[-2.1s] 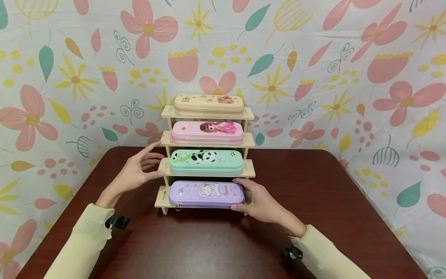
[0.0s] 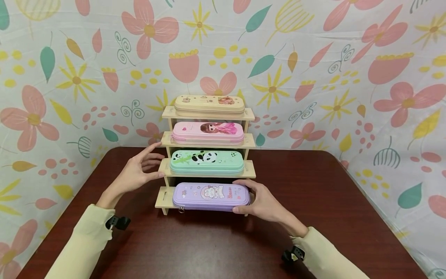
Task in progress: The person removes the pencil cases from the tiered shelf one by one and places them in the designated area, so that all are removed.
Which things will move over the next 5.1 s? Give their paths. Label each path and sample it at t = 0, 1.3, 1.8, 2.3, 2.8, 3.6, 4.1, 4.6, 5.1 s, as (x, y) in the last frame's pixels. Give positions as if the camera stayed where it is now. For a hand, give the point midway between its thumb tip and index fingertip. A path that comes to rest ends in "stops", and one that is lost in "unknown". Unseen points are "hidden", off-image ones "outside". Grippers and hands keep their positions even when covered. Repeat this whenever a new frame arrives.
purple pencil case: (211, 195) (247, 198) (268, 192) (290, 180) (306, 167) (300, 164) (296, 166) (293, 164) (291, 165)
right hand: (239, 197) (277, 197) (299, 191) (321, 179) (337, 167) (325, 163) (319, 163) (317, 163) (314, 165)

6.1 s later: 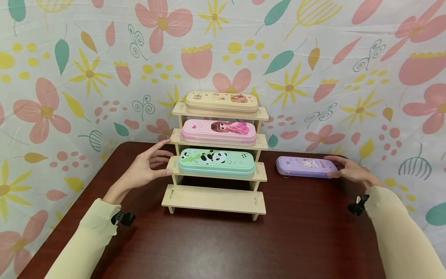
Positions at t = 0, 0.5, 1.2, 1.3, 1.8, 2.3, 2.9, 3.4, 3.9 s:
right hand: (333, 166) (336, 166) (337, 171) (335, 172) (309, 174) (274, 170) (254, 166) (253, 165) (250, 164)

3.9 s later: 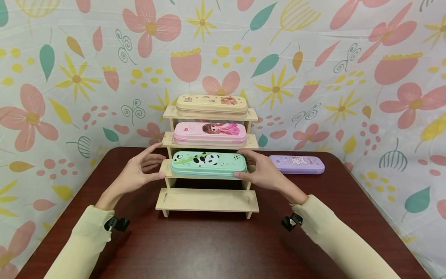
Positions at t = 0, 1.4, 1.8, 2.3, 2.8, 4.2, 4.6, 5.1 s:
green panda pencil case: (208, 163) (211, 165) (211, 166) (213, 167) (221, 169) (278, 175) (297, 174) (315, 177)
right hand: (242, 164) (243, 166) (242, 166) (244, 167) (253, 170) (312, 175) (331, 176) (349, 178)

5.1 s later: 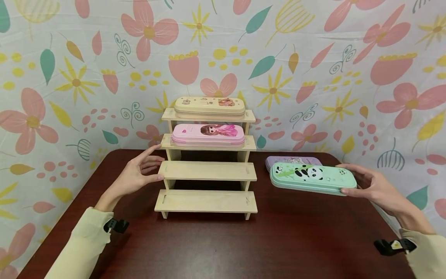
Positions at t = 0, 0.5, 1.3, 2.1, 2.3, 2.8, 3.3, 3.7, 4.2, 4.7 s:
green panda pencil case: (312, 177) (311, 183) (304, 181) (302, 181) stops
right hand: (346, 178) (341, 182) (333, 181) (331, 180) (330, 179) (331, 178) (331, 178) (336, 171) (318, 160) (279, 145)

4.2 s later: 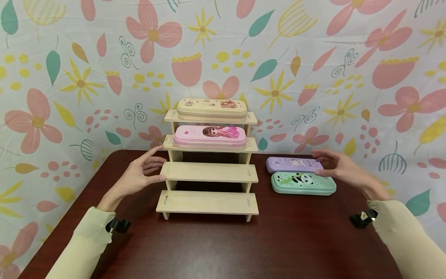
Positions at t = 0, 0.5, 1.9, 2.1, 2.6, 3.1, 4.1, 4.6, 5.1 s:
pink princess pencil case: (210, 136) (210, 136) (210, 136) (210, 135) (210, 136) (213, 137) (213, 137) (215, 138) (220, 140)
right hand: (319, 162) (281, 147) (246, 136) (245, 137) (242, 136) (245, 138) (242, 138) (245, 138) (250, 141)

